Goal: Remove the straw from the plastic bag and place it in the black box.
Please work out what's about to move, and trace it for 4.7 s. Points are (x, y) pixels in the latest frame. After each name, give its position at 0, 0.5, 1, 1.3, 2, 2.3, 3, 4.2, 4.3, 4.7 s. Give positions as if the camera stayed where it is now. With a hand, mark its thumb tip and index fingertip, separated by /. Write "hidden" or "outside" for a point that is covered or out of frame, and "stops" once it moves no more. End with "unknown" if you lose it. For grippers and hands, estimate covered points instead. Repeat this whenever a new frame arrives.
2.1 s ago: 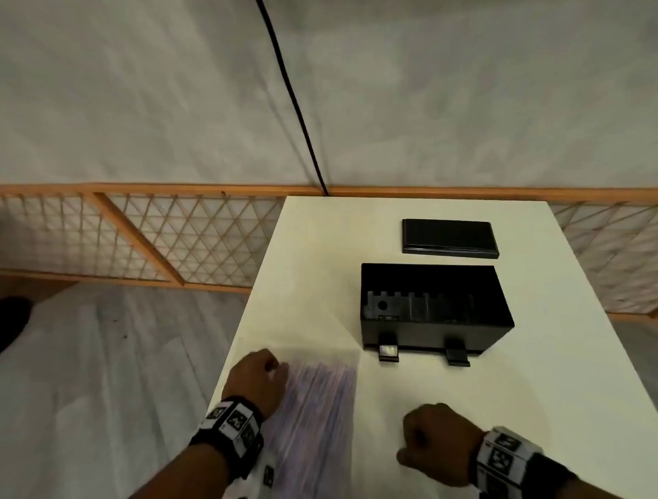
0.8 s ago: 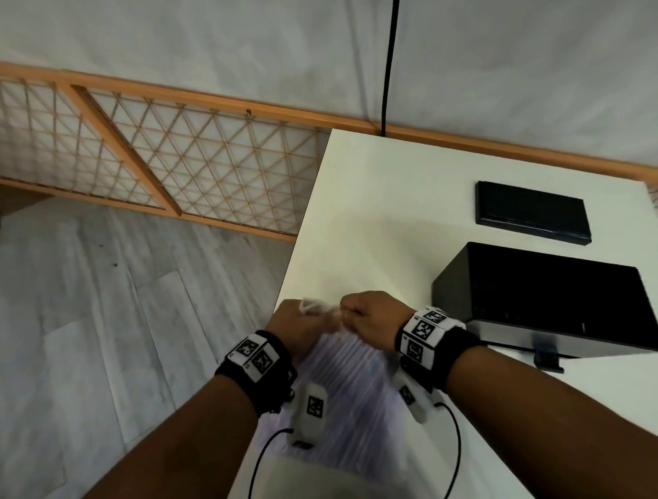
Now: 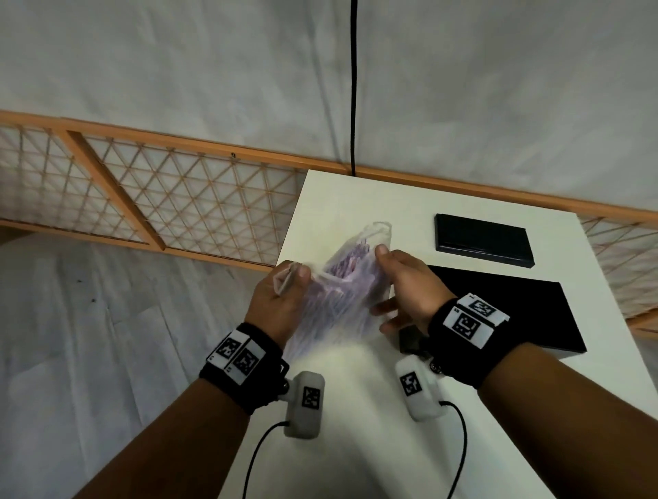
clear plastic bag: (339, 293) (346, 301) (342, 277) (372, 248) (487, 222) (497, 235) (481, 267) (500, 274) (507, 272) (498, 251)
bundle of pink and blue striped straws: (341, 293) (350, 292) (339, 275) (368, 261) (489, 222) (500, 238) (492, 277) (544, 292) (564, 296) (577, 301)
left hand: (305, 266)/(310, 290) (310, 259)/(334, 272) (300, 257)/(356, 254) (329, 210)/(396, 246) (516, 269)/(458, 227) (494, 296)/(476, 231) (482, 322)/(464, 263) (523, 266)/(492, 236) (519, 215)/(487, 212) (455, 192)/(450, 194)
right hand: (378, 244)/(369, 266) (377, 248)/(351, 281) (379, 244)/(355, 257) (402, 228)/(383, 248) (489, 245)/(475, 215) (506, 281)/(505, 227) (500, 321)/(502, 252) (505, 306)/(512, 242) (526, 265)/(529, 225) (554, 207)/(544, 204)

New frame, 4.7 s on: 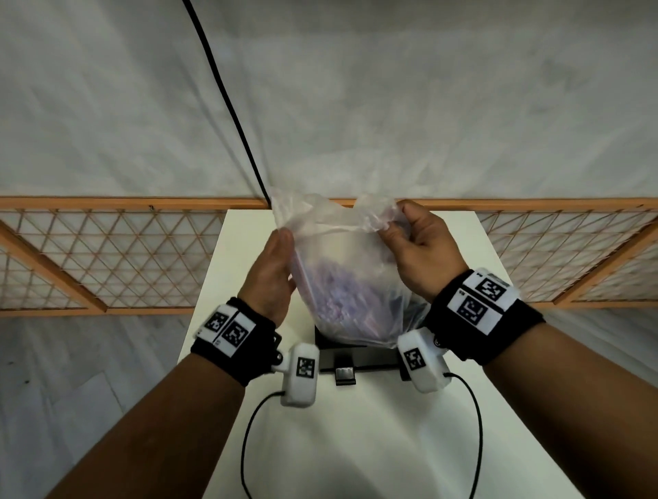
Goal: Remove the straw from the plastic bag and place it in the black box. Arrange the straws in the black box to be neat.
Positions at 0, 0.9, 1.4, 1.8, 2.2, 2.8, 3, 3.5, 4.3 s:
clear plastic bag: (344, 268) (339, 268) (323, 262) (310, 206) (313, 167) (324, 204) (229, 232) (253, 314) (259, 337)
left hand: (288, 224)/(306, 222) (318, 268)/(334, 259) (279, 239)/(311, 236) (306, 233)/(291, 211) (358, 245)/(321, 191) (324, 227)/(329, 199) (219, 217)/(216, 213) (274, 333)/(265, 334) (329, 344)/(313, 335)
right hand: (376, 223)/(370, 221) (355, 218)/(365, 222) (352, 212)/(371, 217) (359, 146)/(379, 160) (370, 164)/(351, 146) (361, 229)/(331, 229) (386, 253)/(362, 256) (429, 309)/(413, 313) (411, 328)/(407, 327)

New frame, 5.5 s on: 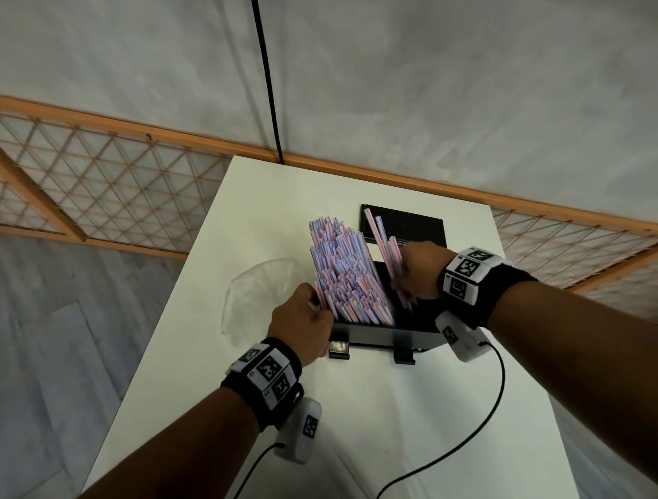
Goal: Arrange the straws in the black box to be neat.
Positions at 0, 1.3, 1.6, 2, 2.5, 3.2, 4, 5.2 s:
bundle of pink and blue striped straws: (347, 275) (368, 308) (353, 305) (349, 305) (372, 304) (375, 313) (378, 302) (378, 304)
open black box: (386, 311) (388, 333) stops
left hand: (326, 308)/(324, 304) (353, 358)/(326, 333) (365, 359)/(323, 323) (361, 353)/(326, 323) (364, 309)/(347, 347) (319, 290)/(295, 320) (358, 313)/(351, 335) (351, 303)/(333, 314)
right hand: (394, 285)/(407, 285) (400, 345)/(407, 330) (384, 332)/(376, 313) (393, 321)/(398, 306) (369, 343)/(363, 330) (372, 365)/(380, 362) (372, 350)/(362, 330) (378, 355)/(396, 360)

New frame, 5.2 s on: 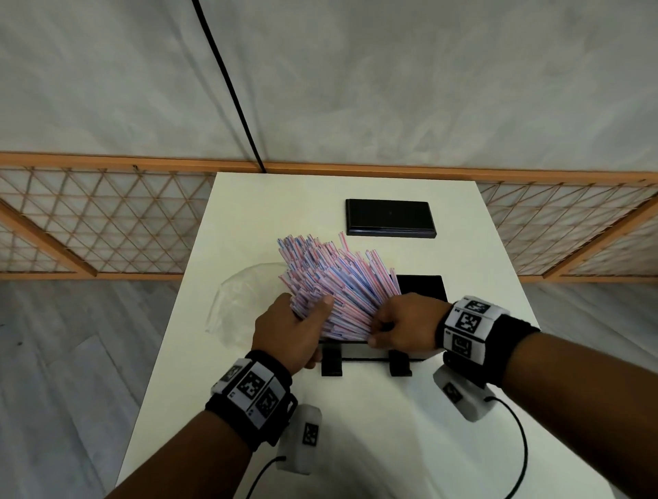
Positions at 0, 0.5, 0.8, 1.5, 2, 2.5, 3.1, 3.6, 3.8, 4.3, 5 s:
left hand: (330, 293)/(318, 308) (304, 283)/(292, 299) (319, 287)/(310, 298) (330, 303)/(325, 300) (321, 300)/(311, 321) (318, 299)/(299, 312) (320, 296)/(302, 302) (316, 293)/(302, 309) (313, 292)/(301, 310) (310, 291)/(308, 320) (300, 288)/(298, 315)
right hand: (366, 340)/(386, 343) (341, 343)/(351, 336) (334, 344)/(344, 334) (326, 345)/(347, 347) (331, 353)/(366, 352) (352, 343)/(370, 335) (369, 329)/(390, 304) (354, 310)/(355, 288) (361, 314)/(370, 289) (365, 327)/(370, 306) (375, 323)/(397, 312)

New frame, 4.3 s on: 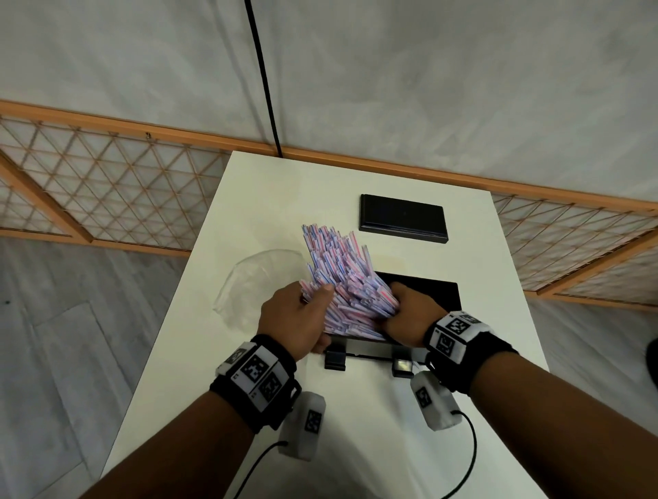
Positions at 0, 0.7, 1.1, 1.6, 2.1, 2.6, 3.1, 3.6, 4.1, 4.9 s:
left hand: (330, 282)/(324, 311) (320, 279)/(314, 305) (322, 274)/(320, 311) (318, 284)/(315, 314) (333, 287)/(338, 316) (334, 291)/(311, 309) (339, 296)/(317, 310) (339, 296)/(320, 314) (339, 296)/(327, 309) (338, 288)/(320, 302)
right hand: (376, 325)/(382, 304) (390, 322)/(412, 313) (357, 340)/(377, 346) (353, 331)/(363, 327) (343, 338)/(343, 327) (394, 328)/(401, 320) (373, 326)/(385, 326) (366, 356)/(377, 337) (373, 362)/(385, 346) (372, 361)/(390, 348)

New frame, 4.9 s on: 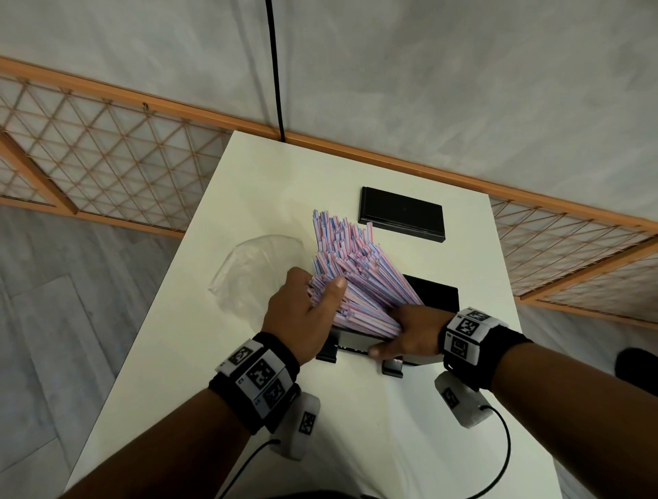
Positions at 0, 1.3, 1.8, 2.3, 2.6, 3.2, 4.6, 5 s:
left hand: (340, 279)/(320, 291) (340, 281)/(337, 276) (352, 277)/(330, 267) (344, 277)/(321, 274) (346, 281)/(315, 283) (334, 274)/(308, 281) (350, 247)/(324, 249) (341, 244)/(333, 250)
right hand: (367, 353)/(384, 341) (346, 351)/(349, 319) (346, 350)/(349, 321) (350, 346)/(355, 309) (357, 348)/(365, 315) (360, 377)/(359, 338) (378, 292)/(401, 269) (371, 291)/(368, 257)

